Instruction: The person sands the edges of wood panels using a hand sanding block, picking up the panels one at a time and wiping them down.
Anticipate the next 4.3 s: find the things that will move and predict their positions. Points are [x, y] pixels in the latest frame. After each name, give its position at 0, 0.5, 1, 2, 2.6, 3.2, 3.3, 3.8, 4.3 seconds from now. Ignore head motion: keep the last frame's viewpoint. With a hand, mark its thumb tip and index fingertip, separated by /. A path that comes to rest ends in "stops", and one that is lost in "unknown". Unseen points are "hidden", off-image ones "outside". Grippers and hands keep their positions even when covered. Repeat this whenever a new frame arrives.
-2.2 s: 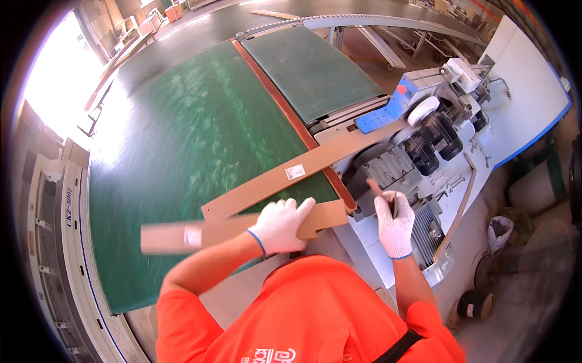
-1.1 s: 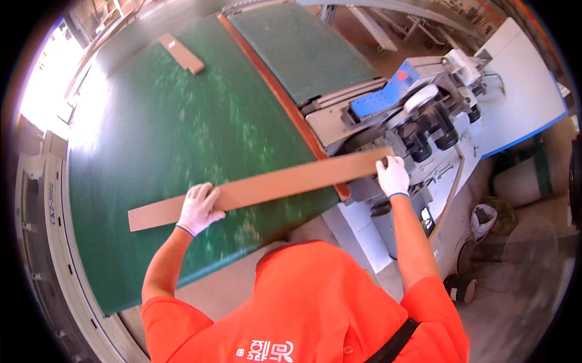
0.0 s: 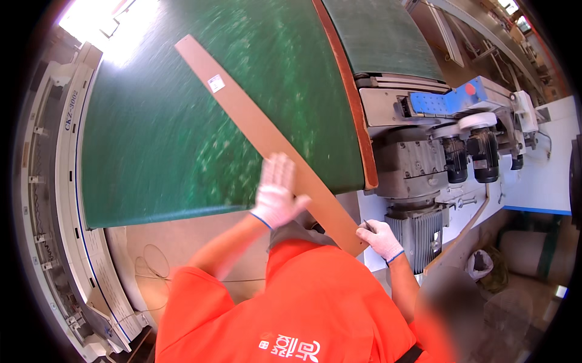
long wood panel with label: [268, 139] [289, 133] [304, 128] [318, 121] [321, 116] [295, 109] [284, 111] [249, 136] [224, 150]
flat dark hand sanding block: [366, 227] [363, 230] [334, 204] [351, 201] [321, 131] [303, 87] [299, 91] [279, 83] [262, 66]
left hand: [303, 199]/[289, 162] [336, 223]/[338, 219] [355, 235]/[358, 230] [360, 254]/[362, 253] [358, 244]/[363, 241] [322, 233]/[325, 229] [312, 228]/[315, 227] [282, 245]/[278, 245] [262, 283]/[257, 283]
right hand: [358, 231]/[360, 233] [357, 234]/[363, 221] [332, 208]/[339, 197] [347, 209]/[357, 190] [320, 138]/[329, 134] [298, 93]/[310, 89] [295, 96]/[305, 91] [274, 87]/[285, 80] [258, 68]/[270, 63]

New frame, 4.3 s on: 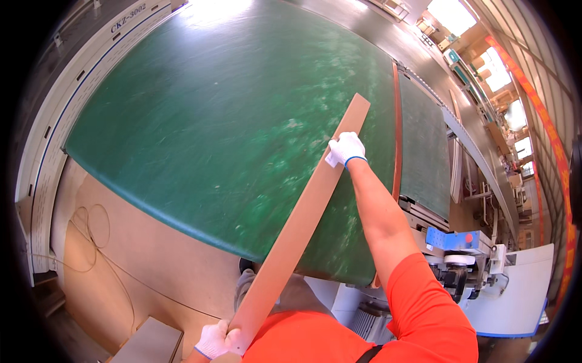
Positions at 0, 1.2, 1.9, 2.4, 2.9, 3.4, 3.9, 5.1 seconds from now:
long wood panel with label: [306, 213] [436, 23] stops
long wood panel with label: hidden [383, 230] [367, 230] [338, 229] [300, 204] [319, 179] [346, 158] [244, 200]
flat dark hand sanding block: [336, 141] [384, 232] [357, 246] [375, 238] [377, 230] [311, 262] [311, 276] [285, 156]
left hand: [239, 332]/[229, 328] [292, 169]/[291, 149] [282, 225]/[293, 196] [212, 255]/[209, 221] [182, 277]/[168, 246] [257, 251]/[254, 255] [316, 206]/[311, 217] [183, 323]/[186, 319]
right hand: [333, 141]/[342, 142] [377, 232]/[384, 229] [373, 239]/[372, 236] [388, 229]/[386, 228] [387, 219]/[383, 218] [318, 242]/[312, 240] [318, 255]/[312, 251] [287, 138]/[285, 140]

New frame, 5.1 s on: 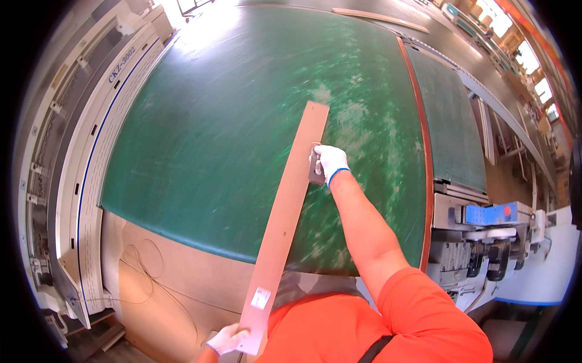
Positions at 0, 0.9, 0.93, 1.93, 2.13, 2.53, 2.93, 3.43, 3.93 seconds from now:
long wood panel with label: [286, 216] [264, 233] [263, 234] [246, 220] [237, 221] [223, 213] [292, 89] [429, 40] [429, 40]
long wood panel with label: hidden hidden hidden hidden [459, 226] [459, 226] [459, 226] [448, 225] [439, 219]
flat dark hand sanding block: [316, 165] [299, 187] [296, 186] [292, 165] [274, 201] [277, 215] [337, 235] [369, 229] [410, 228]
left hand: [246, 335]/[249, 330] [240, 356]/[243, 356] [240, 356]/[243, 356] [243, 352]/[245, 350] [241, 349]/[243, 345] [224, 329]/[244, 321] [255, 181]/[251, 167] [375, 219]/[385, 193] [357, 214]/[363, 187]
right hand: [314, 147]/[312, 150] [294, 167]/[292, 170] [290, 168]/[288, 170] [290, 144]/[289, 150] [266, 179]/[265, 185] [269, 195]/[269, 201] [341, 214]/[337, 220] [381, 217]/[378, 218] [421, 219]/[420, 221]

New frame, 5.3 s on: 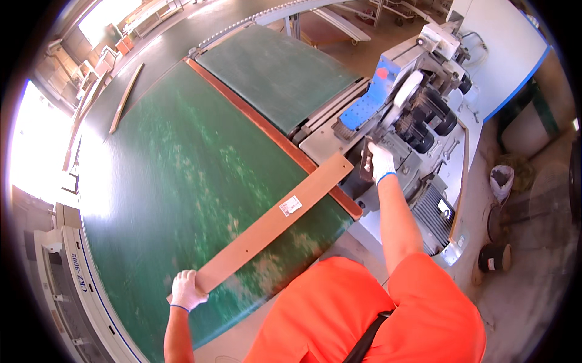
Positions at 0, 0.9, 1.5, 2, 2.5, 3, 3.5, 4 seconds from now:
long wood panel with label: [268, 227] [239, 228] [224, 224] [218, 224] [223, 209] [153, 66] stops
flat dark hand sanding block: [367, 160] [350, 218] [323, 209] [303, 211] [326, 216] [313, 231] [314, 210] [314, 191]
left hand: [204, 293]/[195, 273] [287, 236]/[275, 206] [273, 226]/[260, 199] [270, 225]/[256, 199] [298, 233]/[270, 204] [311, 255]/[312, 251] [271, 258]/[271, 249] [265, 265]/[271, 274]
right hand: [370, 143]/[364, 147] [350, 218]/[359, 215] [314, 212]/[328, 205] [288, 210]/[304, 206] [313, 201]/[312, 206] [303, 214]/[305, 222] [281, 262]/[290, 259] [311, 186]/[309, 190]

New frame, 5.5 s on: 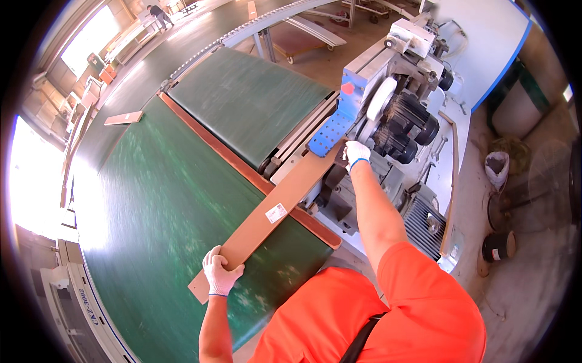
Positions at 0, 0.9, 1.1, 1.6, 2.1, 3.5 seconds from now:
long wood panel with label: [269, 216] [207, 257] [192, 261] [106, 288] stops
flat dark hand sanding block: [343, 154] [357, 244] [364, 234] [313, 272] [293, 294] [290, 266]
left hand: [240, 267]/[224, 262] [344, 249]/[340, 227] [337, 239]/[334, 230] [194, 269]/[192, 268] [228, 280]/[206, 268] [252, 266]/[313, 264]
right hand: [345, 144]/[343, 146] [357, 218]/[349, 228] [370, 212]/[354, 219] [303, 263]/[306, 264] [279, 295]/[281, 289] [298, 273]/[303, 268]

